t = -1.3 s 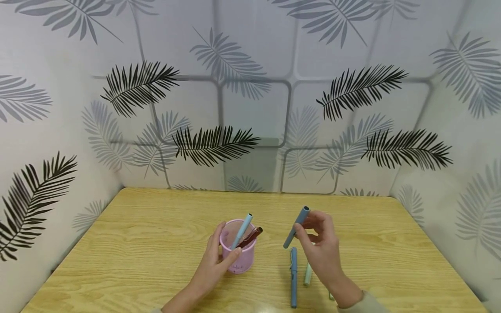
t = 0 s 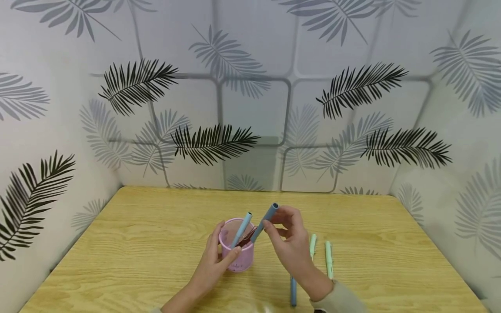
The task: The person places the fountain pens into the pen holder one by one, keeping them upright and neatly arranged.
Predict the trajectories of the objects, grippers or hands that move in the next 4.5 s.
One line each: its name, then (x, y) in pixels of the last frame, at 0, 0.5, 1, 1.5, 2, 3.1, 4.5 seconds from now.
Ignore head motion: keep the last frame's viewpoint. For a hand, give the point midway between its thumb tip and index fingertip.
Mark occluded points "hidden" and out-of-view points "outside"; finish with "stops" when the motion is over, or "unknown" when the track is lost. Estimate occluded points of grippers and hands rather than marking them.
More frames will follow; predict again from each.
slate blue fountain pen: (263, 224) (255, 233) (230, 234) stops
right hand: (269, 212) (263, 219) (265, 224) (268, 224) (275, 226) (290, 229) (309, 235)

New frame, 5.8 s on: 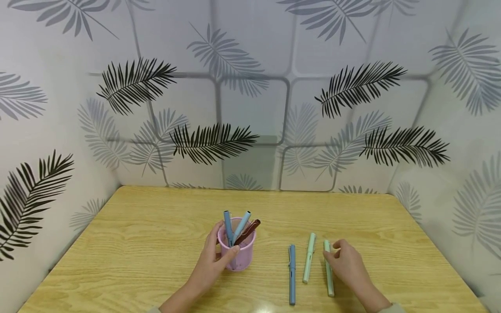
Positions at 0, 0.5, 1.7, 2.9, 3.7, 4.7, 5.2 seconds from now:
pale green fountain pen: (329, 268) (328, 267) (330, 267) (325, 253) (315, 244) (295, 231) (279, 225)
right hand: (324, 243) (323, 245) (323, 244) (318, 230) (309, 223) (293, 214) (279, 213)

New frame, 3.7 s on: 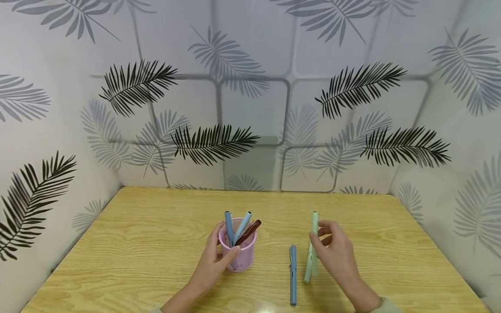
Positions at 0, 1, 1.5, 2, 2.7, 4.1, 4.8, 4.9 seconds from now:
pale green fountain pen: (315, 243) (296, 230) (280, 225) (265, 221) (255, 229) (234, 243) stops
right hand: (310, 223) (294, 214) (280, 213) (267, 210) (260, 215) (264, 226) (273, 228) (274, 228)

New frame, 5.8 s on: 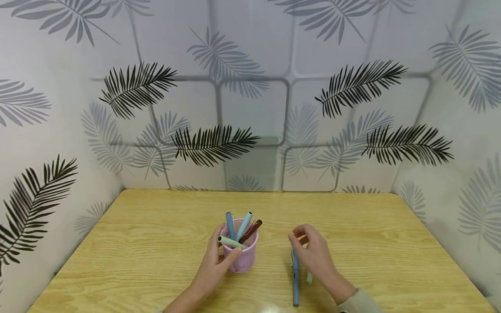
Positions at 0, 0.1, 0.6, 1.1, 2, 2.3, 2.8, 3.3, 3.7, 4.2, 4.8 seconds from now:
pale green fountain pen: (309, 277) (309, 277) (309, 277) (309, 277) (312, 258) (311, 258) (315, 261) (317, 261) (314, 258) (312, 251) (302, 243)
right hand: (289, 229) (290, 229) (298, 227) (306, 227) (312, 234) (310, 236) (309, 239) (309, 237) (305, 232) (305, 225) (298, 218)

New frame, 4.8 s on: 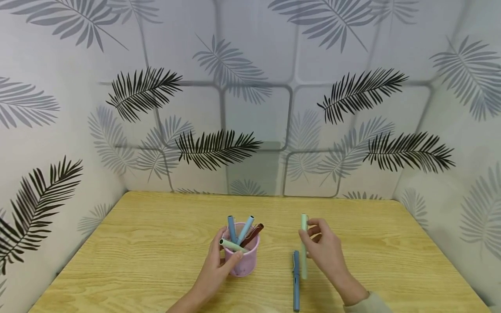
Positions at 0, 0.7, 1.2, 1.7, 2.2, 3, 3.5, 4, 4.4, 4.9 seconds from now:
pale green fountain pen: (304, 246) (291, 237) (281, 229) (270, 226) (262, 223) (257, 235) (242, 244) stops
right hand: (299, 222) (289, 216) (280, 211) (271, 210) (266, 208) (262, 220) (267, 223) (272, 223) (278, 225) (285, 229)

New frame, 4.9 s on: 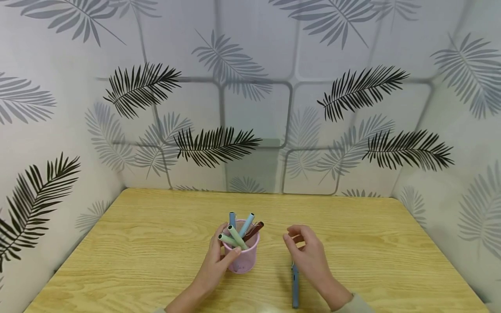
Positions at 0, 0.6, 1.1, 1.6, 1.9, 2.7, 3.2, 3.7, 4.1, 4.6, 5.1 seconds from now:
slate blue fountain pen: (295, 278) (295, 278) (295, 278) (295, 278) (293, 279) (295, 279) (297, 279) (298, 278) (298, 277) (293, 262) (290, 256)
right hand: (284, 227) (289, 229) (291, 231) (292, 240) (293, 244) (292, 251) (293, 252) (295, 249) (294, 244) (292, 237) (288, 230)

